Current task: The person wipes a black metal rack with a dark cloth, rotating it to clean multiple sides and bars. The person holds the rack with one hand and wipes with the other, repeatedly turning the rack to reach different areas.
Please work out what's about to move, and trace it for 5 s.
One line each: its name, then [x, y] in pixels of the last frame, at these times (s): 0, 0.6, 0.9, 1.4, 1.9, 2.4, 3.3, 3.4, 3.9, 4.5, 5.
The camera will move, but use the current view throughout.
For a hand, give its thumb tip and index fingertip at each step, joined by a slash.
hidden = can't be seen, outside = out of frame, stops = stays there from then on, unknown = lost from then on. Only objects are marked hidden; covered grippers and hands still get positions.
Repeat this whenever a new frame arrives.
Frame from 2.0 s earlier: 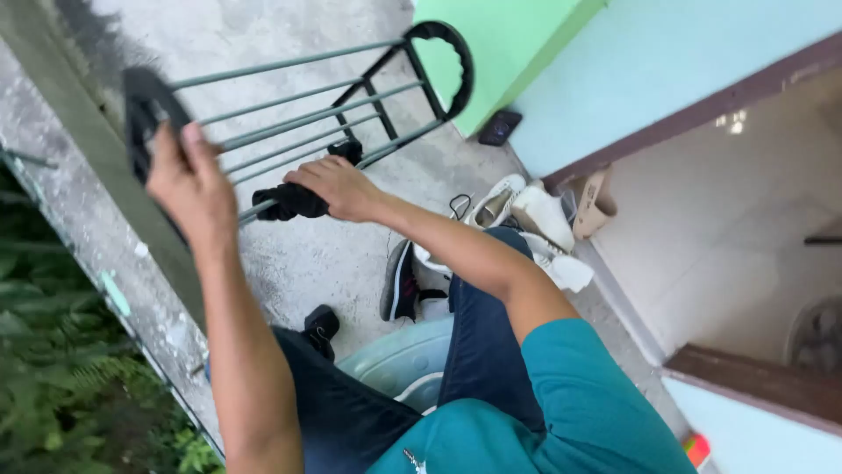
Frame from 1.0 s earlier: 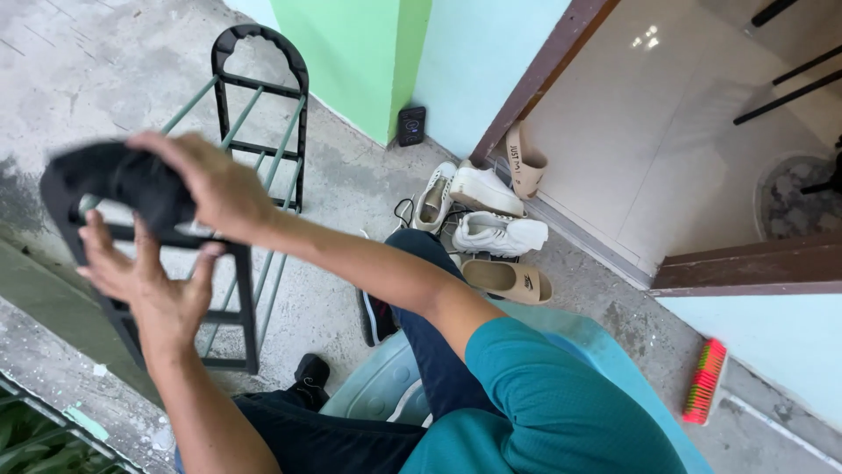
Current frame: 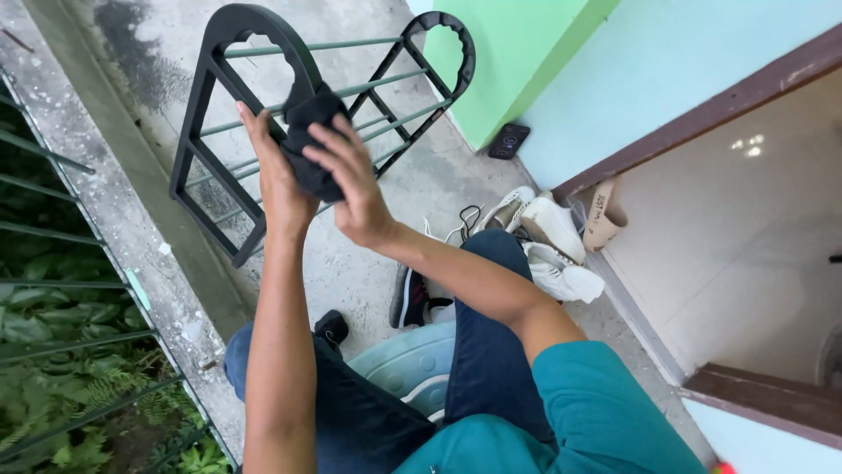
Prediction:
black shoe rack with grey bars: [316, 118] [326, 122] [317, 135] [338, 150] [342, 175] [338, 179] [340, 171] [342, 167] [304, 161] [342, 172] [351, 135]
dark cloth: [313, 138] [345, 157] [352, 165] [357, 152] [348, 163] [338, 131] [349, 142] [371, 122] [453, 127] [481, 102] [293, 214]
left hand: [310, 159]/[267, 110] [304, 184]/[298, 133] [308, 150]/[276, 156] [329, 178]/[333, 198] [286, 163]/[232, 158] [307, 177]/[250, 157] [259, 163]/[262, 180] [251, 162]/[259, 178] [162, 159]/[152, 168] [193, 179]/[144, 181] [261, 132]/[297, 125]
right hand: [340, 175]/[303, 148] [358, 166]/[334, 148] [367, 153]/[345, 151] [373, 152]/[336, 133] [354, 160]/[336, 154] [338, 156]/[313, 111] [360, 138]/[361, 121] [406, 109]/[395, 96] [472, 113]/[469, 88] [508, 73]/[500, 71] [320, 204]/[295, 174]

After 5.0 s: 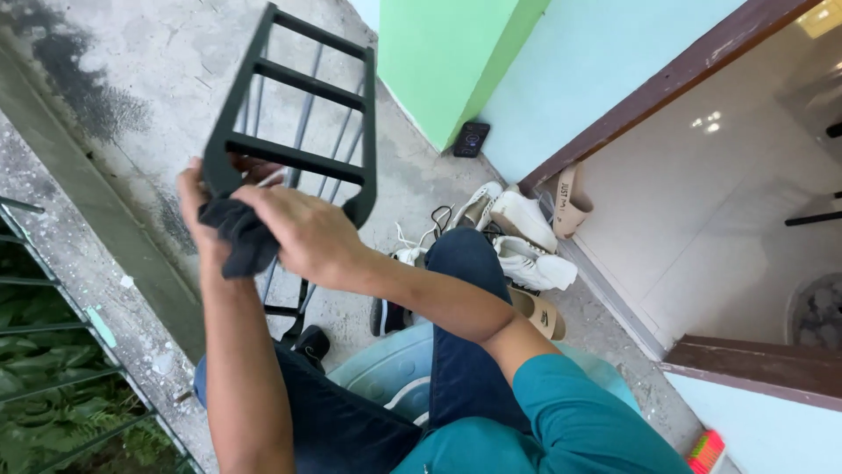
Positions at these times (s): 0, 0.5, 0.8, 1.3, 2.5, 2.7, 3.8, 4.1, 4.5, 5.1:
black shoe rack with grey bars: [292, 151] [291, 174] [275, 181] [284, 202] [257, 199] [254, 183] [246, 188] [252, 189] [236, 186] [260, 165]
dark cloth: [241, 234] [297, 137] [251, 183] [297, 125] [358, 182] [287, 237] [426, 104] [367, 169] [437, 129] [446, 150]
left hand: [199, 157]/[237, 146] [222, 184]/[245, 163] [168, 185]/[201, 168] [218, 208]/[228, 162] [163, 163]/[170, 164] [131, 169]/[141, 164] [134, 154]/[132, 145] [74, 174]/[153, 139] [49, 223]/outside outside
right hand: [269, 222]/[237, 194] [319, 149]/[303, 97] [316, 197]/[254, 171] [320, 143]/[310, 93] [378, 205]/[359, 184] [297, 258]/[276, 243] [439, 126]/[439, 95] [365, 181]/[389, 155] [429, 133]/[427, 125] [454, 134]/[443, 147]

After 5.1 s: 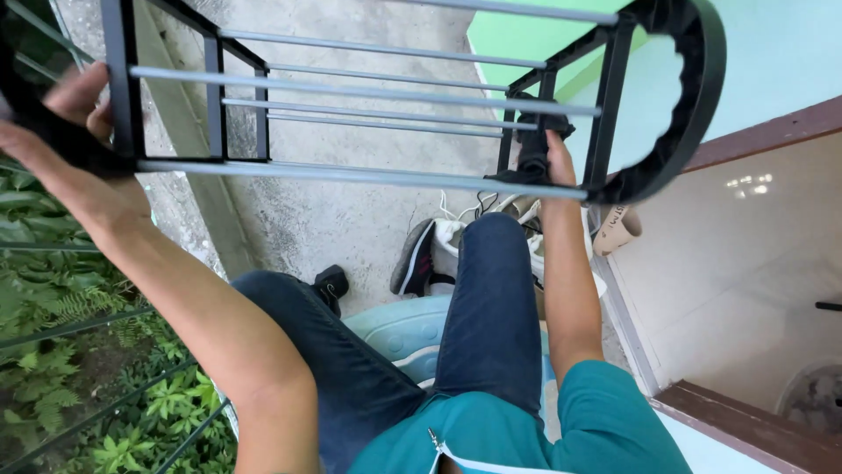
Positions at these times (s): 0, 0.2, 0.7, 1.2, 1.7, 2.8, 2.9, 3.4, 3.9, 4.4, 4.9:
black shoe rack with grey bars: [368, 103] [362, 135] [316, 136] [322, 144] [319, 135] [412, 100] [433, 110] [457, 109] [442, 115] [446, 105] [457, 102]
dark cloth: [533, 138] [520, 144] [478, 93] [395, 174] [295, 174] [475, 141] [526, 143] [403, 153] [451, 92] [351, 46] [454, 5]
left hand: [5, 139]/[95, 74] [63, 108]/[137, 122] [291, 70]/[270, 87] [334, 98]/[289, 97] [414, 128]/[392, 123] [337, 144]/[344, 140] [384, 158]/[344, 126] [364, 174]/[358, 150] [396, 155]/[358, 125] [401, 150]/[372, 125] [428, 167]/[419, 102]
right hand: [547, 124]/[530, 135] [548, 115]/[533, 116] [462, 116]/[484, 97] [394, 178]/[399, 148] [402, 185]/[429, 164] [491, 134]/[512, 137] [548, 148]/[557, 136] [398, 199]/[372, 159] [465, 97]/[459, 70] [337, 92]/[306, 64] outside

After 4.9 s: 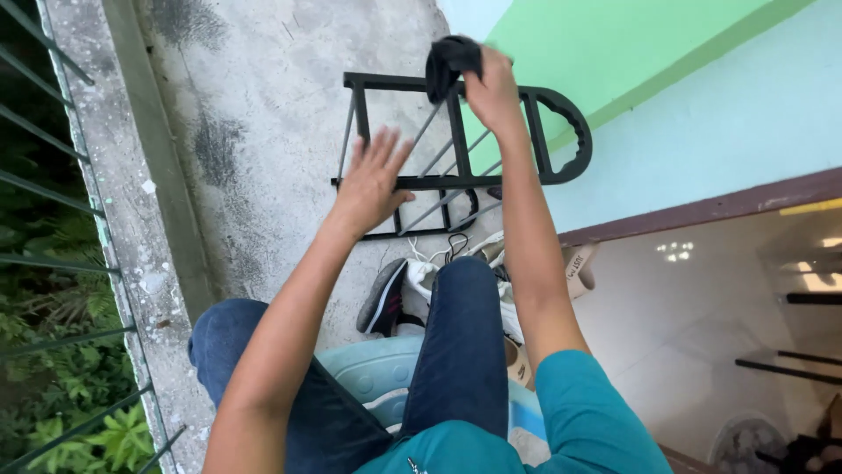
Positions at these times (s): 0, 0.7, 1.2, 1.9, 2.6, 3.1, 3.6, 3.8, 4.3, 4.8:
black shoe rack with grey bars: [447, 147] [457, 159] [456, 162] [454, 166] [454, 180] [337, 147] [318, 138] [334, 135] [386, 112] [360, 157]
dark cloth: [451, 66] [458, 110] [574, 156] [497, 183] [557, 220] [504, 158] [347, 139] [409, 199] [604, 120] [435, 179]
left hand: [414, 203]/[414, 143] [418, 211]/[415, 199] [418, 197]/[412, 193] [410, 197]/[407, 186] [418, 220]/[406, 205] [330, 136]/[301, 153] [324, 145]/[303, 152] [315, 147]/[302, 148] [176, 91]/[204, 92] [264, 122]/[293, 67]
right hand: [459, 62]/[451, 51] [457, 125]/[446, 86] [554, 156]/[559, 117] [461, 196]/[467, 165] [554, 240]/[555, 226] [514, 167]/[531, 144] [347, 171]/[358, 142] [436, 194]/[442, 182] [659, 89]/[636, 88] [405, 176]/[421, 161]

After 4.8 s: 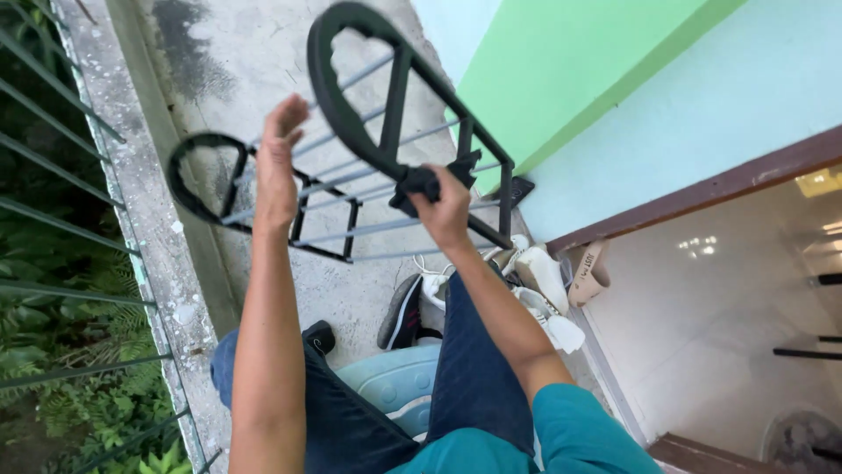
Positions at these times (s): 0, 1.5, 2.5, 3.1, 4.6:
black shoe rack with grey bars: [362, 171] [347, 182] [349, 175] [346, 180] [358, 180]
dark cloth: [432, 184] [418, 175] [262, 86] [446, 131] [482, 192]
left hand: [274, 142]/[295, 97] [254, 120]/[255, 99] [245, 126]/[286, 137] [238, 126]/[257, 95] [222, 123]/[238, 96]
right hand: [404, 185]/[417, 169] [436, 158]/[427, 131] [264, 94]/[245, 63] [465, 121]/[470, 122] [476, 203]/[488, 176]

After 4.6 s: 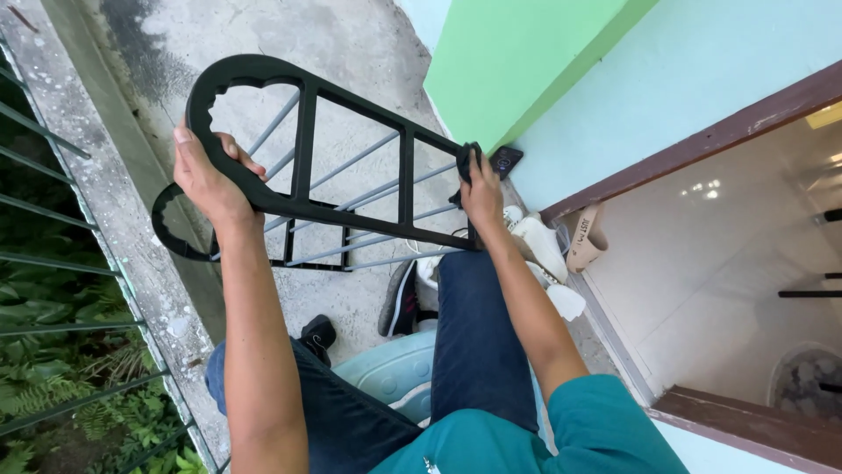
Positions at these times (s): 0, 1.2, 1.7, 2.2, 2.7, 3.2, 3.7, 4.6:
black shoe rack with grey bars: [331, 174] [336, 164] [311, 157] [325, 156] [359, 184] [355, 177] [350, 176] [360, 173]
dark cloth: [467, 167] [371, 213] [435, 138] [469, 171] [466, 194] [473, 186] [472, 182] [413, 186]
left hand: [175, 132]/[190, 100] [192, 118]/[209, 99] [145, 158]/[115, 154] [153, 148]/[143, 152] [246, 186]/[215, 188] [226, 196]/[205, 188] [247, 192]/[199, 184] [245, 154]/[235, 159]
right hand: [463, 180]/[472, 150] [360, 222]/[374, 201] [422, 133]/[440, 124] [464, 146]/[473, 138] [484, 172]/[501, 164] [481, 164]/[501, 154] [477, 171]/[496, 154] [391, 184]/[373, 185]

